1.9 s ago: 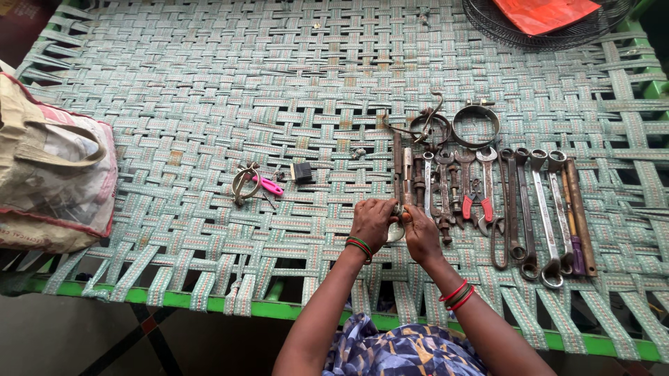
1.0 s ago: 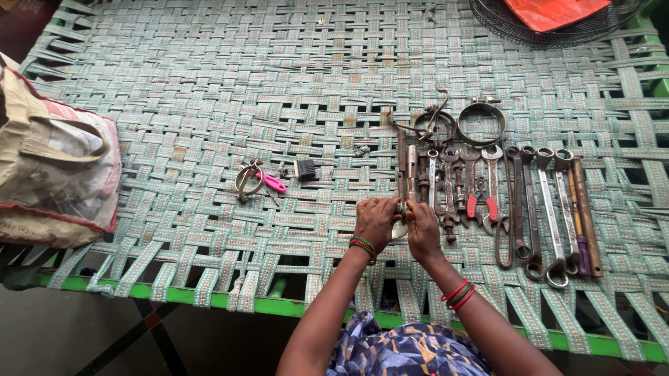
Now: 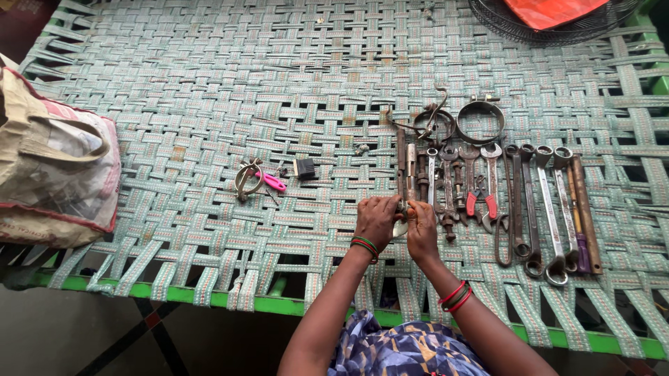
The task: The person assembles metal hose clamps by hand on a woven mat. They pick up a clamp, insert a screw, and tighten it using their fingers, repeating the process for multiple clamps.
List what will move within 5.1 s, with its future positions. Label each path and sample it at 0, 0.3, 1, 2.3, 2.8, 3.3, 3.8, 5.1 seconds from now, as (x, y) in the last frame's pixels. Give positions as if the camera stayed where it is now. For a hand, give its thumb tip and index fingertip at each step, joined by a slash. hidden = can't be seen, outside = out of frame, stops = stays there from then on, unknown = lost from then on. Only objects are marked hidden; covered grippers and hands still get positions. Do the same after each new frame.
large steel hose clamp: (398, 220) (398, 220) (398, 220) (392, 217) (389, 212) (385, 161) (376, 138) (378, 135)
left hand: (400, 213)/(399, 196) (399, 213)/(397, 195) (400, 214)/(398, 196) (389, 209)/(385, 191) (368, 213)/(363, 213) (377, 184)/(380, 186) (372, 155)/(373, 159) (258, 169)/(254, 159)
right hand: (408, 210)/(407, 202) (406, 209)/(406, 203) (403, 216)/(407, 199) (408, 216)/(410, 204) (419, 205)/(424, 197) (425, 176)/(426, 169) (411, 189)/(409, 185) (374, 209)/(371, 201)

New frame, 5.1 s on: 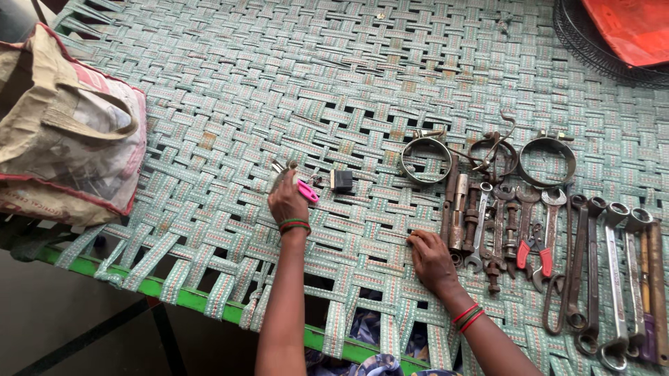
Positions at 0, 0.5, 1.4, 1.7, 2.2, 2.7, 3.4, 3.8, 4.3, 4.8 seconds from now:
interlocked brassy hose clamps: (282, 181) (409, 230) (419, 254) (426, 260) (424, 264) stops
left hand: (295, 181)/(293, 170) (398, 216)/(397, 210) (421, 240)/(419, 233) (430, 244)/(426, 239) (428, 248)/(426, 243) (425, 249)/(422, 245) (425, 254)/(423, 248) (426, 255)/(424, 250) (426, 253)/(424, 250) (424, 250)/(424, 246)
right hand: (413, 247)/(411, 238) (414, 244)/(413, 236) (427, 249)/(429, 233) (434, 253)/(439, 240) (431, 257)/(431, 245) (428, 256)/(433, 247) (426, 262)/(429, 252) (427, 261)/(432, 253) (430, 258)/(434, 252) (433, 256)/(436, 251)

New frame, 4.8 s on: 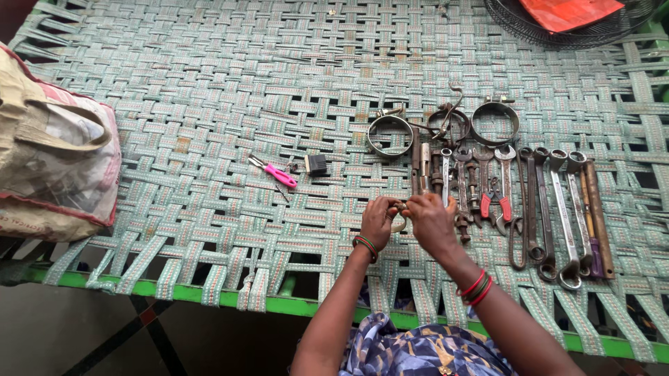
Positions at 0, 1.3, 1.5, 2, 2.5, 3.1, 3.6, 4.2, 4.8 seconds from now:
left hand: (398, 207)/(398, 205) (389, 213)/(390, 200) (389, 211)/(389, 198) (383, 209)/(388, 207) (384, 209)/(386, 210) (387, 210)/(387, 213) (394, 214)/(388, 213) (395, 216)/(389, 217) (391, 213)/(391, 216)

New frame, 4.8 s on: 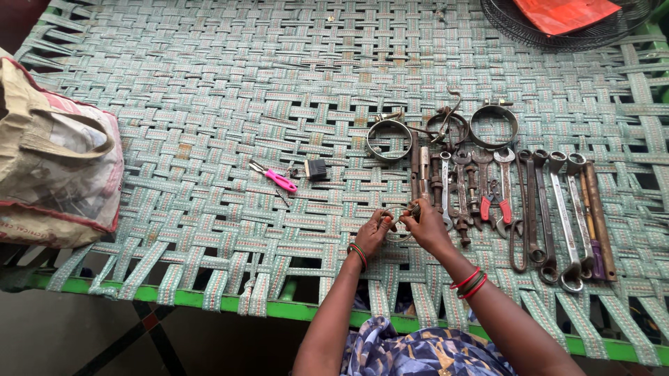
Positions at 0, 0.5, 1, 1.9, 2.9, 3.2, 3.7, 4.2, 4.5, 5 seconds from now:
interlocked brassy hose clamps: (397, 221) (398, 222) (393, 222) (410, 227) (433, 221) (436, 218) (443, 228) (440, 231) (440, 231) (445, 223)
left hand: (390, 217)/(391, 219) (391, 218)/(393, 219) (401, 232)/(391, 218) (407, 231)/(402, 219) (434, 204)/(428, 193) (453, 218)/(438, 188) (447, 214)/(457, 205) (454, 241)/(451, 215) (450, 239)/(449, 216) (459, 235)/(450, 216)
right hand: (402, 218)/(408, 211) (401, 216)/(410, 206) (400, 220)/(406, 208) (411, 239)/(408, 221) (439, 221)/(432, 224) (447, 214)/(440, 221) (459, 209)/(459, 200) (453, 226)/(447, 206) (452, 225)/(448, 205) (470, 213)/(460, 201)

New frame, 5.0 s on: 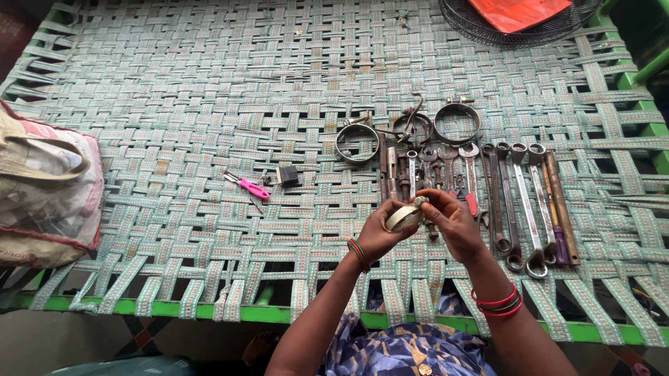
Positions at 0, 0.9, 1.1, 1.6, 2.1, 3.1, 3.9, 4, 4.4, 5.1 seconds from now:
left hand: (418, 228)/(410, 211) (418, 229)/(407, 216) (421, 227)/(408, 210) (412, 224)/(405, 206) (412, 222)/(407, 211) (412, 215)/(405, 215) (414, 219)/(415, 225) (414, 221)/(414, 229) (416, 222)/(419, 224) (388, 202)/(407, 210)
right hand: (426, 206)/(418, 196) (429, 206)/(418, 198) (428, 203)/(421, 197) (439, 197)/(433, 198) (446, 194)/(439, 199) (447, 192)/(439, 200) (443, 192)/(428, 201) (444, 193)/(427, 203) (436, 193)/(424, 204) (430, 195)/(417, 204)

